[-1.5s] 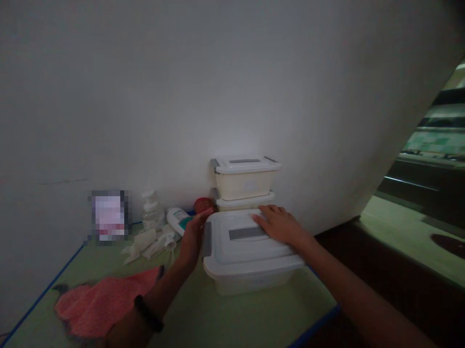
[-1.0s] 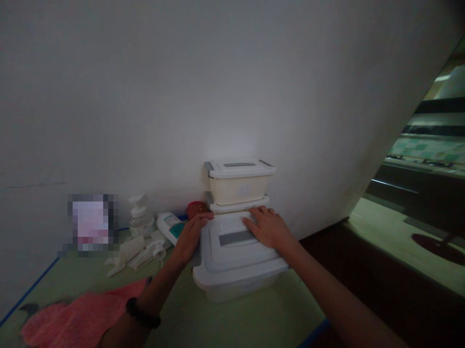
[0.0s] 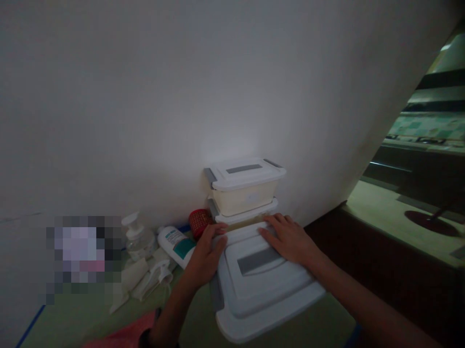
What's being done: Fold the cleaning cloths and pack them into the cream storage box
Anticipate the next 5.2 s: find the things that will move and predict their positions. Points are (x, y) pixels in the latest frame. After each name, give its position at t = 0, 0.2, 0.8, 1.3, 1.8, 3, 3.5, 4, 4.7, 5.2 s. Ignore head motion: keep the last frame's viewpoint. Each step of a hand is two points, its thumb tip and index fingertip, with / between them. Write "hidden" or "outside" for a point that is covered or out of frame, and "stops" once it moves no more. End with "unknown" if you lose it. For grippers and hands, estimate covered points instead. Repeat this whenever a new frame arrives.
left hand: (224, 236)/(226, 228) (226, 235)/(227, 229) (234, 233)/(235, 234) (230, 231)/(230, 234) (222, 207)/(205, 187) (234, 218)/(211, 190) stops
right hand: (260, 230)/(262, 221) (261, 229)/(262, 222) (259, 229)/(259, 220) (261, 229)/(260, 220) (269, 200)/(277, 183) (262, 197)/(271, 181) stops

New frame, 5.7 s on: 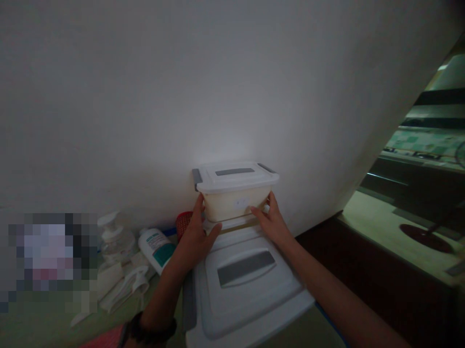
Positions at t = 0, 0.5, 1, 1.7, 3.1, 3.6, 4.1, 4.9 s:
left hand: (219, 223)/(203, 193) (220, 223)/(203, 193) (219, 223)/(202, 194) (208, 237)/(206, 219) unknown
right hand: (251, 208)/(263, 188) (253, 208)/(267, 192) (248, 213)/(259, 196) (244, 228)/(244, 222) (261, 206)/(260, 200) unknown

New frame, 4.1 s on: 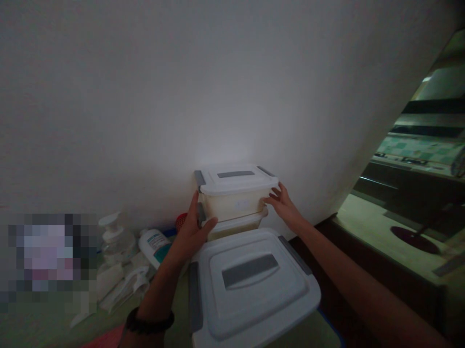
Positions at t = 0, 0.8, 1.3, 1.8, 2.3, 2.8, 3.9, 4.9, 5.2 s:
cream storage box with white lid: (253, 288) (253, 288) (253, 288) (253, 288) (253, 288) (253, 288) (253, 288) (258, 289) (249, 260)
cream storage box with white lid: (235, 225) (235, 225) (233, 227) (234, 227) (233, 224) (233, 227) (256, 230) (258, 238) (250, 217)
cream storage box with white lid: (236, 191) (236, 192) (236, 192) (238, 192) (238, 185) (238, 191) (255, 162) (263, 172) (254, 164)
left hand: (216, 217)/(198, 191) (213, 218)/(200, 196) (212, 221)/(205, 204) (209, 221)/(203, 207) (209, 218)/(201, 202) (208, 221)/(202, 206) (210, 210)/(199, 187) (238, 276)/(206, 230) (233, 246)/(208, 213)
right hand: (262, 197)/(273, 179) (261, 200)/(260, 187) (255, 209)/(252, 204) (254, 215)/(254, 205) (255, 211)/(256, 198) (254, 216)/(254, 204) (292, 195)/(278, 189) (291, 224)/(282, 216) (273, 211)/(274, 205)

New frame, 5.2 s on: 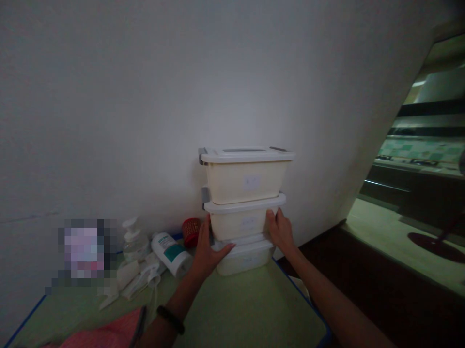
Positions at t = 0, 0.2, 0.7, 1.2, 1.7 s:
cream storage box with white lid: (245, 257) (239, 248) (233, 236) (232, 234) (236, 234)
cream storage box with white lid: (243, 218) (238, 213) (232, 204) (234, 205) (237, 204)
cream storage box with white lid: (246, 174) (239, 172) (234, 168) (235, 167) (240, 167)
left hand: (229, 243)/(208, 216) (224, 233)/(208, 211) (217, 220)/(205, 205) (217, 219)/(205, 205) (217, 221)/(208, 209)
right hand: (264, 214)/(266, 208) (260, 209)/(262, 203) (252, 205)/(255, 200) (251, 207)/(253, 201) (252, 213)/(255, 207)

